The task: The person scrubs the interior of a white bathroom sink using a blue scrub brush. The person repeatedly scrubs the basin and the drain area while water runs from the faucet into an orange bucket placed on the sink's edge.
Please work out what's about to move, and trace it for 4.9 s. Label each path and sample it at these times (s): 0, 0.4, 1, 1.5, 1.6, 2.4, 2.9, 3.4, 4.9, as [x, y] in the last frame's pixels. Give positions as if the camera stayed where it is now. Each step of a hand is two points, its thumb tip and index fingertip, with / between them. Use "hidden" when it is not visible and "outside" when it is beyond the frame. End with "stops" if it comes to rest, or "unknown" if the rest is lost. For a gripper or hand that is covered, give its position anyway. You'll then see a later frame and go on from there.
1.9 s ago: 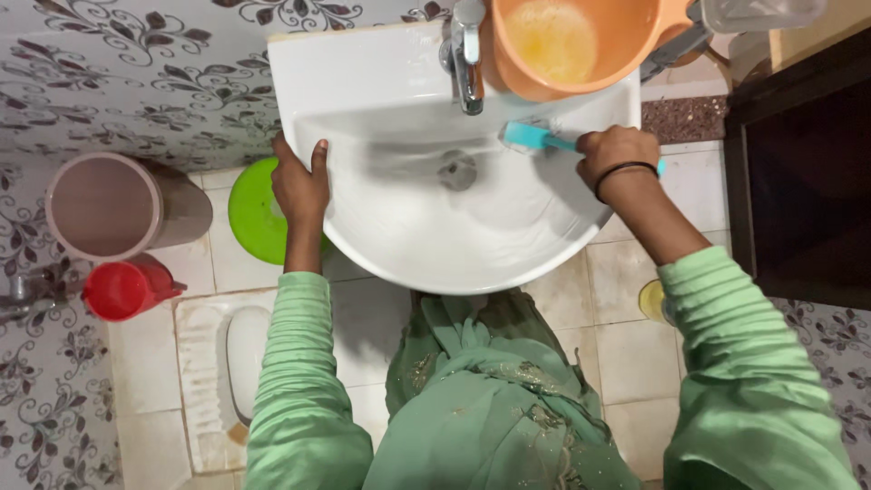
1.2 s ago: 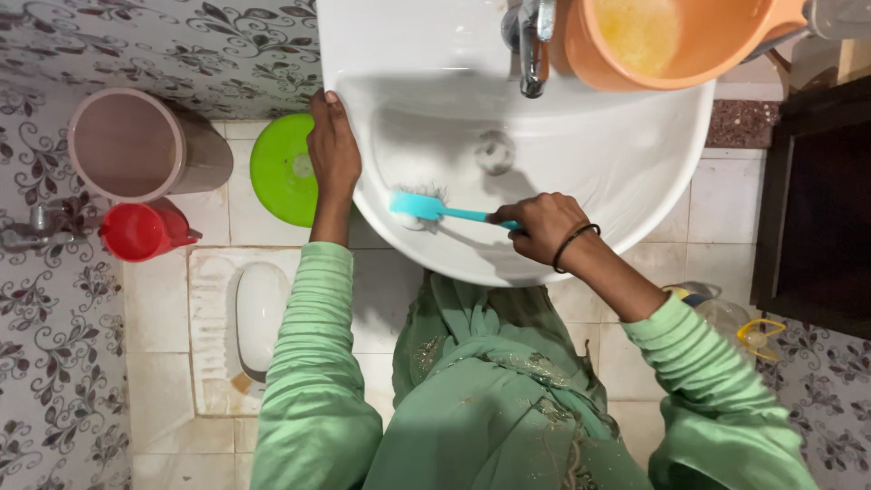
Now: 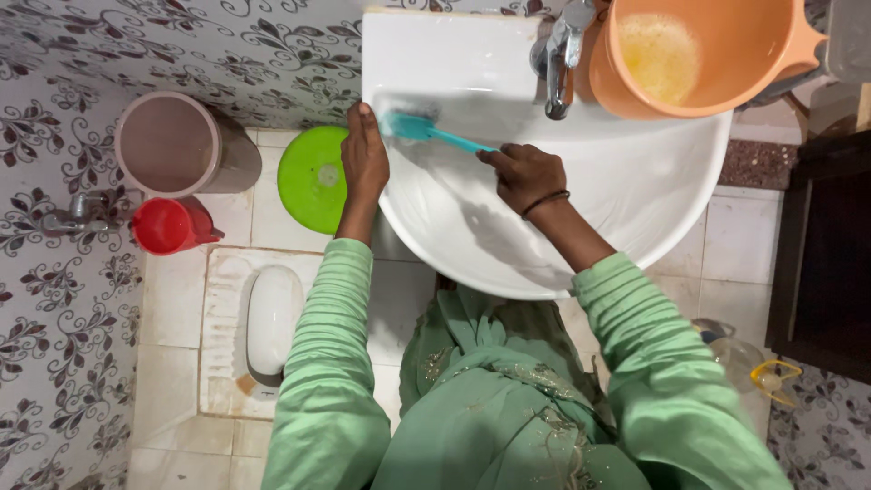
blue scrub brush: [465, 144] [615, 166] [598, 158] [550, 145] [572, 150] [577, 154] [605, 148] [601, 143] [512, 135]
right hand: [500, 174]/[482, 160] [620, 186]/[615, 171] [609, 181]/[596, 164] [575, 165]/[552, 151] [596, 169]/[574, 156] [595, 165]/[578, 155] [627, 166]/[607, 153] [633, 168]/[615, 153] [547, 157]/[531, 144]

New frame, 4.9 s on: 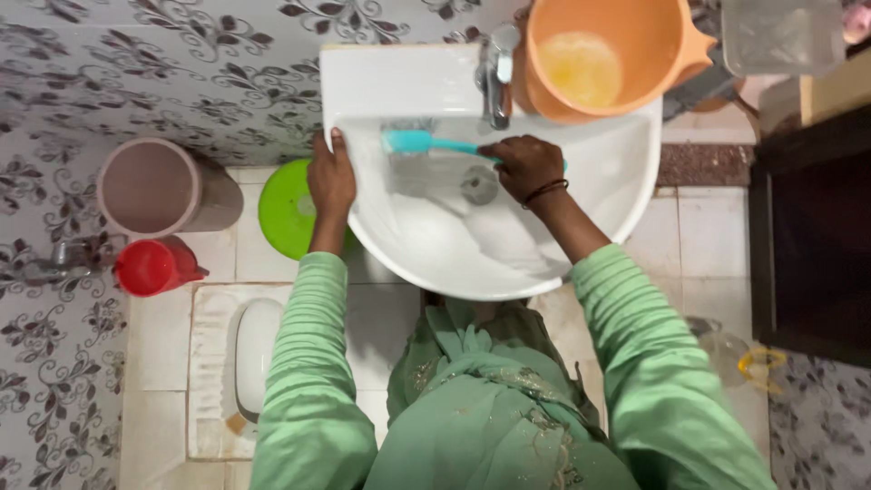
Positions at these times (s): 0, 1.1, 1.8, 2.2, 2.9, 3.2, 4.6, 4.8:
blue scrub brush: [470, 148] [466, 156] [543, 161] [533, 162] [581, 160] [583, 159] [659, 144] [645, 150]
right hand: [504, 166]/[488, 155] [487, 163]/[471, 154] [561, 175]/[543, 163] [553, 172]/[535, 158] [602, 172]/[584, 157] [611, 175]/[594, 161] [670, 154]/[660, 146] [649, 166]/[644, 155]

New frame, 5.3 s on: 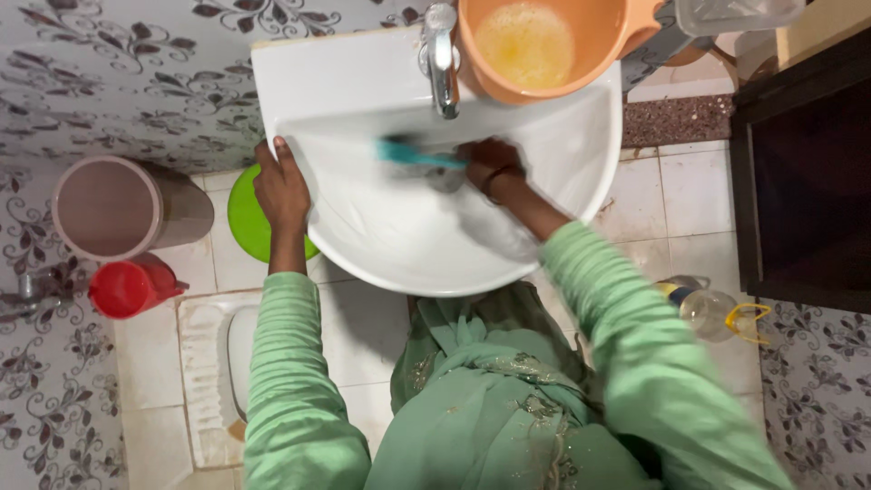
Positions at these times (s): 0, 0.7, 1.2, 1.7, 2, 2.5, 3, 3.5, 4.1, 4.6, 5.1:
blue scrub brush: [446, 162] [394, 194] [389, 187] [458, 242] [413, 227] [409, 181] [456, 218] [541, 246] [551, 233] [506, 209] [514, 177]
right hand: [466, 158]/[460, 159] [431, 213]/[423, 198] [418, 220]/[402, 192] [485, 258]/[461, 244] [452, 242]/[427, 225] [440, 207]/[425, 193] [477, 236]/[467, 224] [548, 264]/[544, 259] [563, 256]/[562, 249] [518, 225]/[513, 216] [524, 199]/[522, 191]

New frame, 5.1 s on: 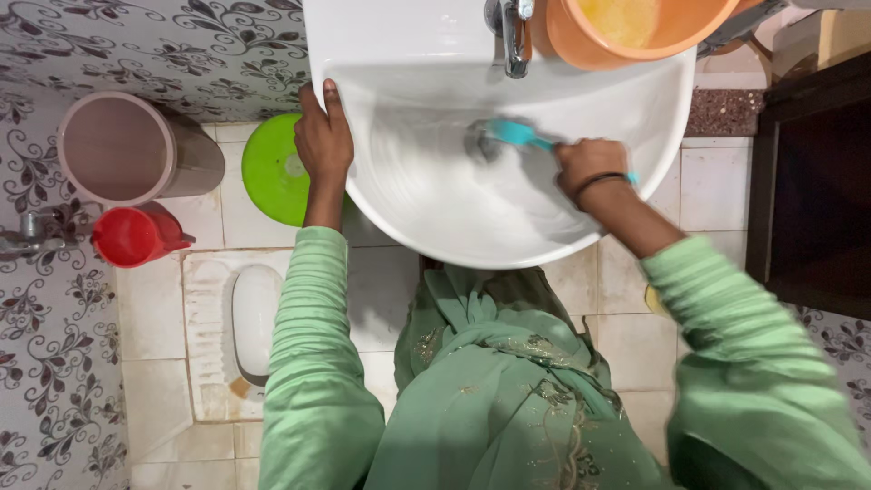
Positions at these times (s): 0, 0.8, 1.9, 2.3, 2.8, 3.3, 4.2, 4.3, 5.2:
blue scrub brush: [558, 150] [501, 218] [540, 106] [506, 114] [458, 113] [437, 96] [496, 99] [532, 112] [482, 137]
right hand: [566, 173]/[564, 165] [551, 225]/[521, 215] [576, 133]/[551, 114] [534, 120]/[516, 114] [485, 127]/[469, 115] [474, 118]/[456, 95] [521, 117]/[505, 96] [554, 122]/[536, 106] [500, 147]/[489, 136]

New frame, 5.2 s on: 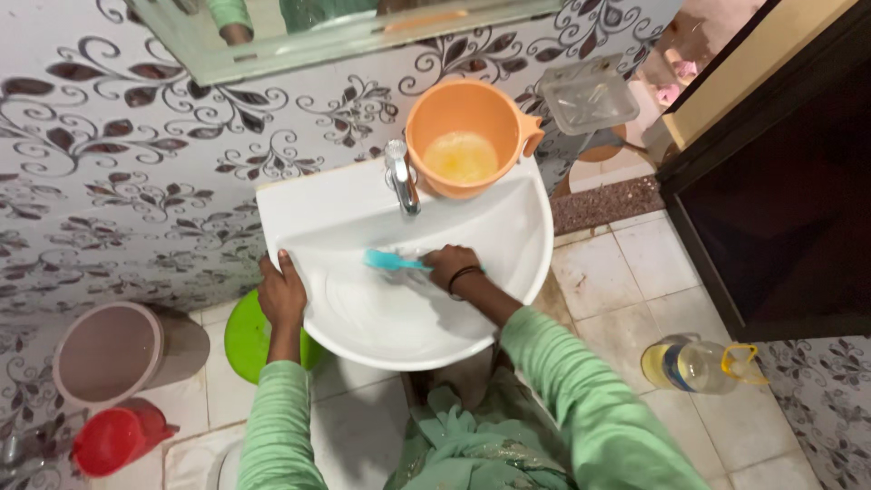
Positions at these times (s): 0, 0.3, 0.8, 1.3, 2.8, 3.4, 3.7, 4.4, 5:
blue scrub brush: [419, 267] [521, 241] [467, 296] [425, 312] [451, 301] [419, 317] [505, 257] [500, 264] [422, 313]
left hand: [284, 252]/[273, 255] [284, 254]/[272, 257] [282, 254]/[271, 256] [286, 253]/[275, 257] [289, 256]/[276, 261] [287, 255]/[277, 261] [285, 256]/[275, 264] [281, 258]/[268, 263] [419, 305]/[420, 301]
right hand: [435, 271]/[425, 265] [528, 250]/[526, 246] [482, 292]/[477, 293] [450, 315]/[438, 312] [467, 307]/[458, 306] [450, 320]/[435, 318] [510, 273]/[510, 268] [510, 274]/[504, 268] [436, 327]/[425, 303]

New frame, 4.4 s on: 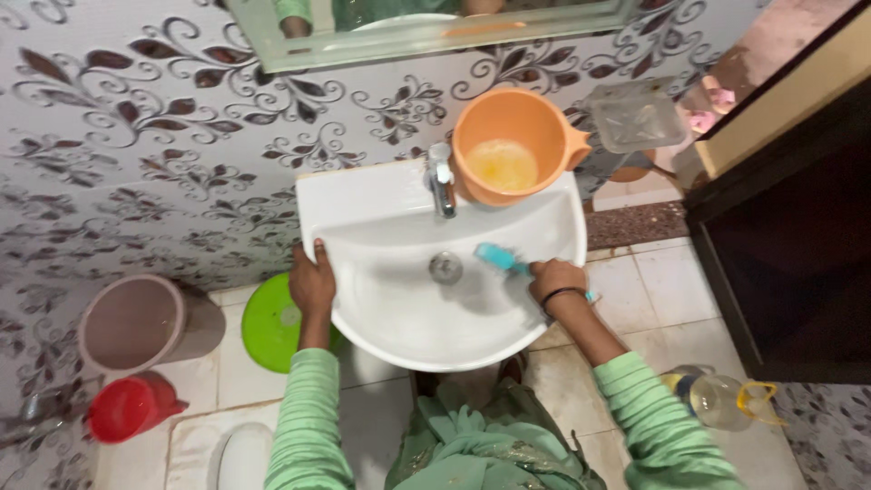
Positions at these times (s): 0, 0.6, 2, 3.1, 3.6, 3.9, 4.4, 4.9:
blue scrub brush: [531, 272] [449, 311] [471, 322] [421, 289] [410, 302] [487, 305] [493, 256] [500, 251]
left hand: [319, 243]/[305, 246] [449, 303]/[449, 299] [463, 344]/[463, 327] [422, 294]/[419, 298] [413, 320]/[412, 308] [486, 317]/[483, 299] [481, 278]/[484, 259] [482, 274]/[488, 259]
right hand: [539, 283]/[534, 276] [462, 327]/[452, 302] [522, 284]/[518, 275] [532, 277]/[527, 265] [552, 274]/[574, 242] [555, 275]/[575, 240] [544, 275]/[562, 243] [540, 273]/[552, 246]

